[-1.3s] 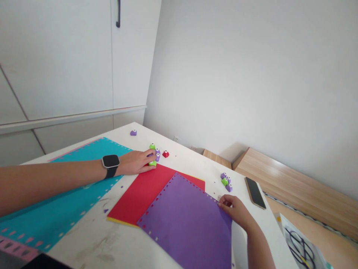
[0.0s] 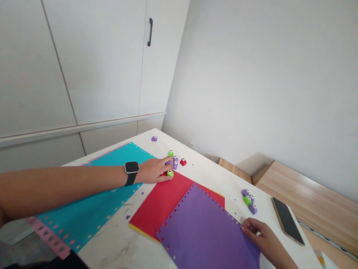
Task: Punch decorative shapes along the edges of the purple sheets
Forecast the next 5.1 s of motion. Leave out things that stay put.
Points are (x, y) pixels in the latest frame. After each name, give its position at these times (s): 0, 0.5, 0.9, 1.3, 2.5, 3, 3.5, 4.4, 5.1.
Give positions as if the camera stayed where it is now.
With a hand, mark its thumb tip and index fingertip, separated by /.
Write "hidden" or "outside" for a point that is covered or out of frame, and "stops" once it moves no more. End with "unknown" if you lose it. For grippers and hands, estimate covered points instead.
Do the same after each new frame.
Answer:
bunch of green and red craft punches: (169, 173) (170, 174) (173, 169) (196, 164) (242, 197) (234, 197) stops
pair of green and purple craft punches: (173, 156) (173, 156) (173, 156) (173, 156) (173, 156) (173, 156) (173, 156) (172, 155) (182, 150)
left hand: (171, 177)/(172, 171) (173, 178)/(174, 170) (175, 174)/(176, 167) (201, 170)/(197, 165) (245, 204)/(245, 193) unknown
right hand: (241, 227)/(245, 235) (241, 227)/(245, 235) (241, 227)/(245, 235) (241, 226)/(244, 234) (243, 227)/(243, 228) (246, 217)/(247, 224) (249, 187)/(248, 186) (234, 180)/(233, 180) (240, 190)/(235, 186)

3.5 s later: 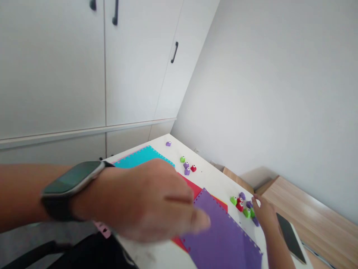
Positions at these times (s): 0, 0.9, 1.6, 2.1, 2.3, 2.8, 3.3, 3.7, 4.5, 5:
purple paper sheet: (224, 235) (224, 235) (224, 235) (224, 235) (224, 235) (224, 235) (224, 235) (224, 235) (221, 245) (226, 220)
red craft punch: (194, 168) (194, 168) (194, 168) (194, 168) (194, 168) (194, 166) (213, 181) (228, 192) (235, 195) (239, 185)
purple craft punch: (187, 172) (187, 172) (187, 172) (187, 172) (187, 172) (188, 171) (209, 178) (220, 191) stops
pair of green and purple craft punches: (185, 162) (185, 160) (196, 156) (230, 193) (231, 193) (233, 196) stops
left hand: (168, 193)/(180, 187) (181, 166)/(189, 161) (195, 164)/(198, 160) (227, 199)/(228, 195) (224, 196)/(227, 188) (186, 176)/(190, 168) (208, 185)/(209, 178) (218, 195)/(216, 182) (205, 203)/(209, 191) (208, 182)/(208, 178)
right hand: (254, 199)/(253, 198) (239, 190)/(238, 190) (245, 201)/(240, 196) (235, 189)/(230, 185) (231, 183)/(228, 180) (191, 167)/(193, 162) (211, 181)/(213, 177) (226, 193)/(228, 188) (231, 193)/(233, 191) (236, 186)/(238, 181)

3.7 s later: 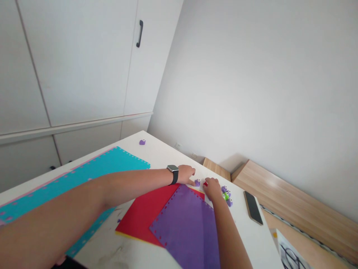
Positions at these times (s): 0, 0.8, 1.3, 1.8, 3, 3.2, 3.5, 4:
purple paper sheet: (189, 227) (189, 232) (190, 214) (185, 179) (186, 160) (191, 163) stops
red craft punch: (206, 183) (211, 185) (213, 177) (187, 187) (182, 193) stops
left hand: (195, 188)/(194, 176) (183, 198)/(188, 185) (184, 178)/(184, 174) (170, 162)/(167, 164) (168, 176)/(167, 176) (168, 179)/(164, 182) stops
right hand: (203, 184)/(206, 180) (208, 184)/(210, 181) (210, 178)/(213, 173) (183, 188)/(187, 183) (178, 195)/(184, 191) (179, 195)/(185, 191) (177, 196)/(183, 193) (177, 196)/(183, 194)

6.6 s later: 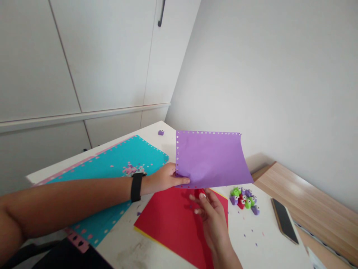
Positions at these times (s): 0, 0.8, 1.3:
purple paper sheet: (210, 159) (211, 162) (206, 174)
left hand: (190, 182)/(193, 179) (189, 174)/(190, 174) (187, 186)/(189, 185)

